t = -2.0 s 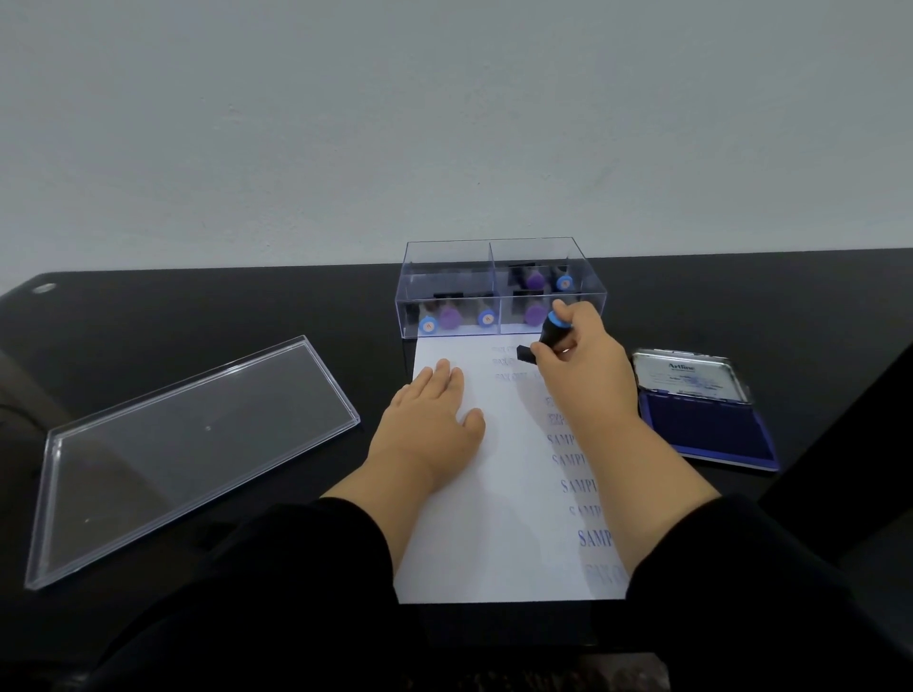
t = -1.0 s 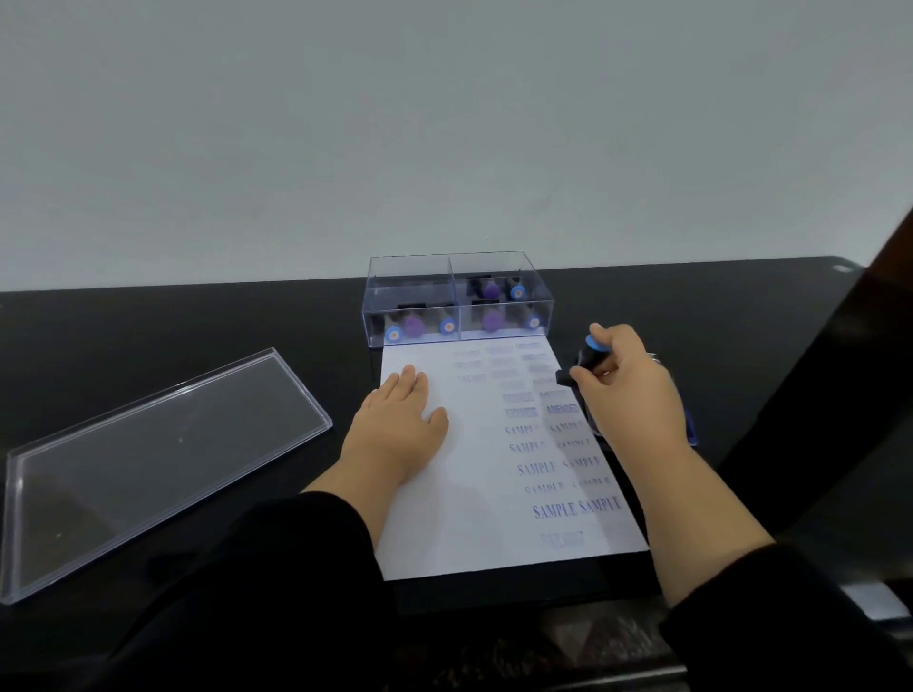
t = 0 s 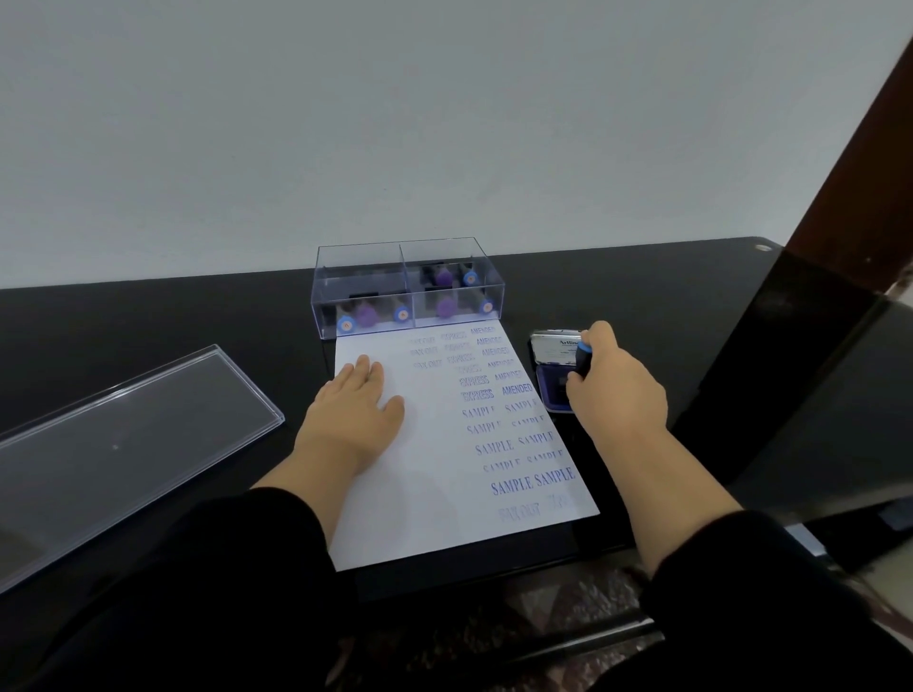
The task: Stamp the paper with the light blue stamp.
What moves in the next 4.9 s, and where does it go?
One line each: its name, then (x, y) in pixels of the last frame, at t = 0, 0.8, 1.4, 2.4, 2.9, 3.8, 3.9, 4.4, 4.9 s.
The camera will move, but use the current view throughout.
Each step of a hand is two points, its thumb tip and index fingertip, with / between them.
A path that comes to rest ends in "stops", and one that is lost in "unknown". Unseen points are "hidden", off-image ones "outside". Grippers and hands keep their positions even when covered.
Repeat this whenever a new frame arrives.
black stamp with light blue cap: (583, 364) (583, 368) (584, 356) (436, 349) stops
right hand: (583, 374)/(586, 347) (584, 373)/(585, 353) (585, 357)/(586, 332) (431, 348)/(429, 325) (433, 359)/(429, 339) (432, 356)/(428, 334) stops

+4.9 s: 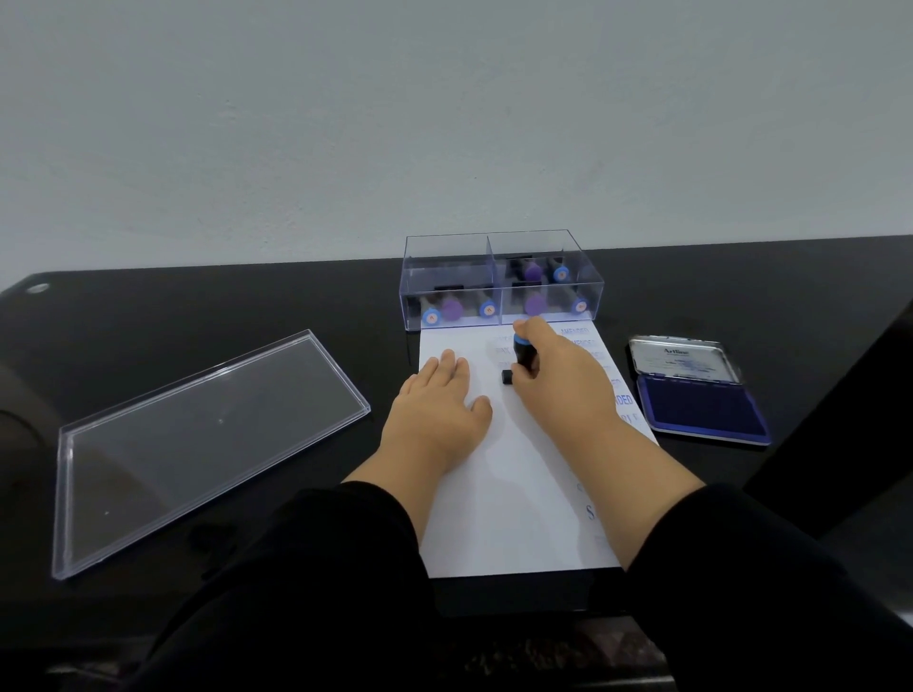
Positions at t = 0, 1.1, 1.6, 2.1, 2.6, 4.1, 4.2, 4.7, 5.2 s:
black stamp with light blue cap: (525, 357) (570, 326) (566, 314) (539, 207) (511, 234) (506, 268) stops
left hand: (479, 389)/(459, 347) (479, 389)/(460, 346) (475, 372)/(458, 330) (463, 278)/(442, 235) (457, 275)/(441, 248) (458, 279)/(439, 252) (458, 279)/(439, 252) (448, 279)/(437, 256) (444, 279)/(434, 258)
right hand: (521, 356)/(516, 331) (556, 330)/(577, 296) (548, 315)/(571, 290) (538, 216)/(534, 194) (506, 239)/(506, 232) (518, 257)/(497, 266) (517, 257)/(502, 261) (491, 259)/(471, 273) (469, 277)/(480, 294)

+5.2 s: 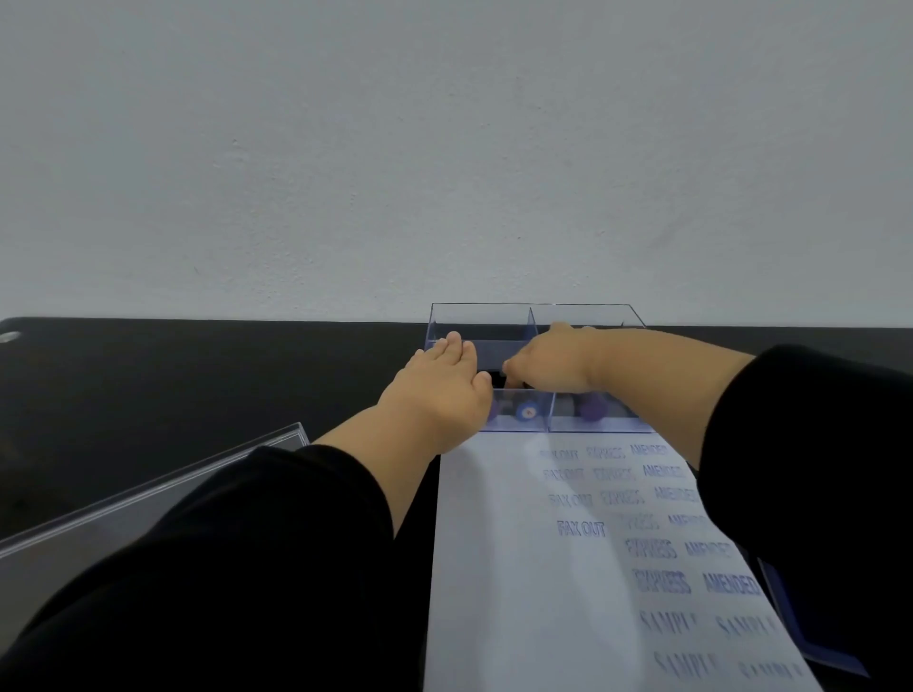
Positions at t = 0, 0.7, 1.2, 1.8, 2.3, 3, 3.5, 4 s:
black stamp with blue cap: (525, 404) (528, 359) (629, 387) (864, 528) (873, 530) (843, 551) (842, 546) (857, 548)
left hand: (477, 367)/(465, 335) (490, 373)/(458, 327) (524, 580)/(479, 450) (533, 660)/(503, 548) (532, 654)/(505, 546) (532, 653)/(497, 543) (539, 660)/(508, 545) (534, 655)/(494, 536)
right hand: (509, 367)/(522, 387) (525, 325)/(507, 352) (609, 392)/(607, 411) (864, 542)/(856, 537) (884, 542)/(889, 495) (877, 575)/(864, 521) (878, 579)/(865, 521) (879, 571)/(869, 499)

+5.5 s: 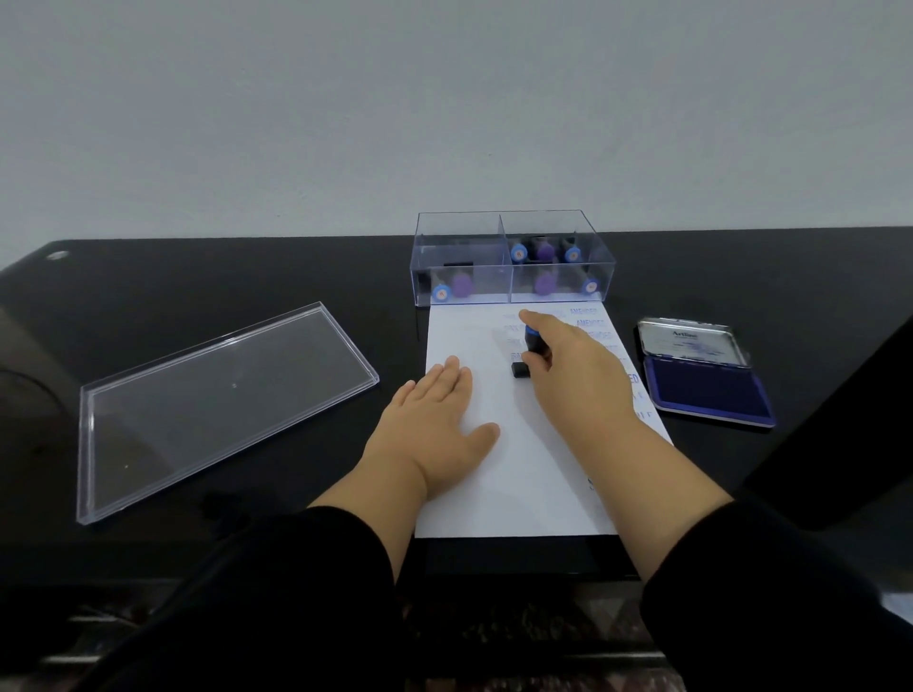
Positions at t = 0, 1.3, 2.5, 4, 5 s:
black stamp with blue cap: (535, 350) (617, 305) (611, 322) (711, 363) (564, 352)
right hand: (531, 347)/(524, 306) (608, 300)/(631, 258) (604, 317)/(620, 273) (713, 366)/(714, 342) (559, 350)/(559, 325)

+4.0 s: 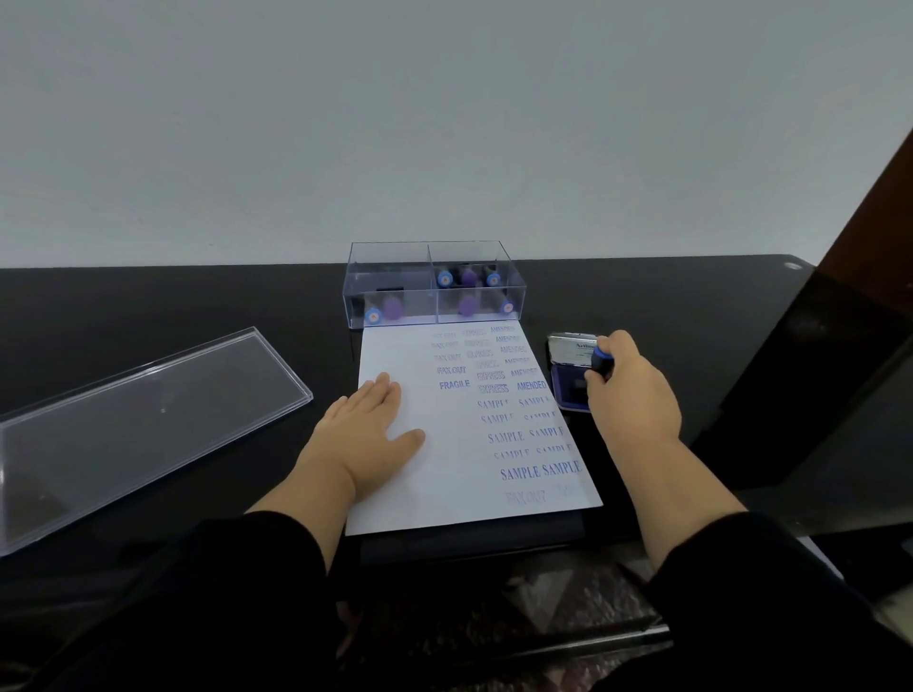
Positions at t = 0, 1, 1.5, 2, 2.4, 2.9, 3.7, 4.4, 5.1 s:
black stamp with blue cap: (599, 368) (478, 364) (458, 376) (459, 377) (501, 344) (535, 346) (518, 360) (513, 363) (521, 360)
right hand: (600, 370)/(600, 351) (473, 362)/(474, 340) (459, 374)/(452, 357) (459, 376)/(451, 358) (491, 343)/(500, 317) (524, 342)/(542, 317) (506, 358)/(517, 329) (502, 363)/(511, 333) (509, 361)/(520, 330)

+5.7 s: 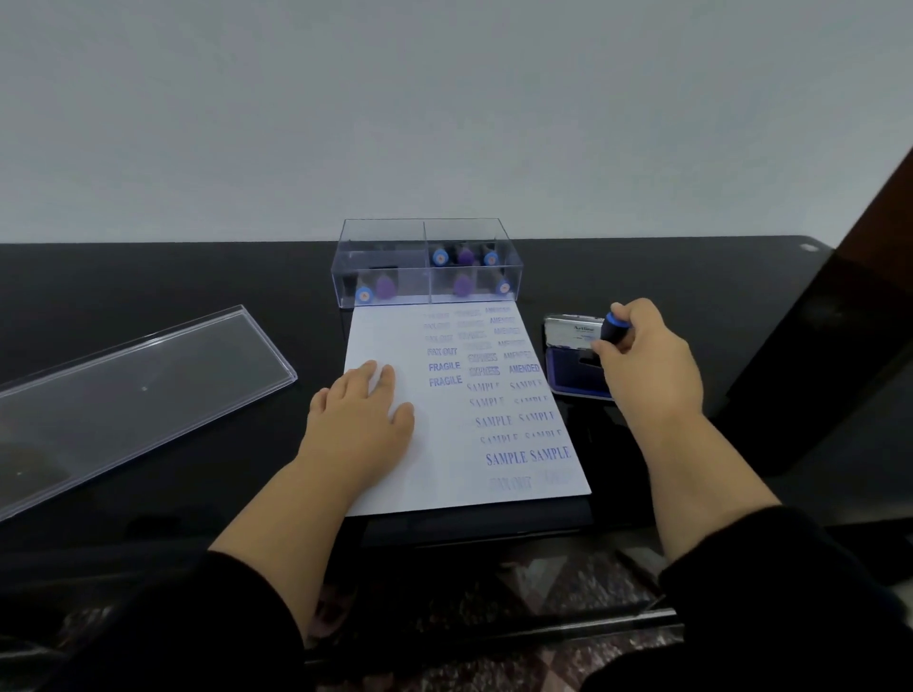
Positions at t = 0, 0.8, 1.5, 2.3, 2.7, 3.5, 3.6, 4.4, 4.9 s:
black stamp with blue cap: (611, 335) (605, 346) (531, 341) (446, 371) (448, 372) (495, 343) (511, 339) (527, 342) (525, 342)
right hand: (603, 338)/(612, 311) (602, 352)/(607, 323) (523, 344)/(527, 319) (443, 372)/(439, 346) (445, 374)/(440, 346) (487, 343)/(498, 312) (501, 337)/(514, 308) (516, 339)/(532, 310) (513, 340)/(530, 311)

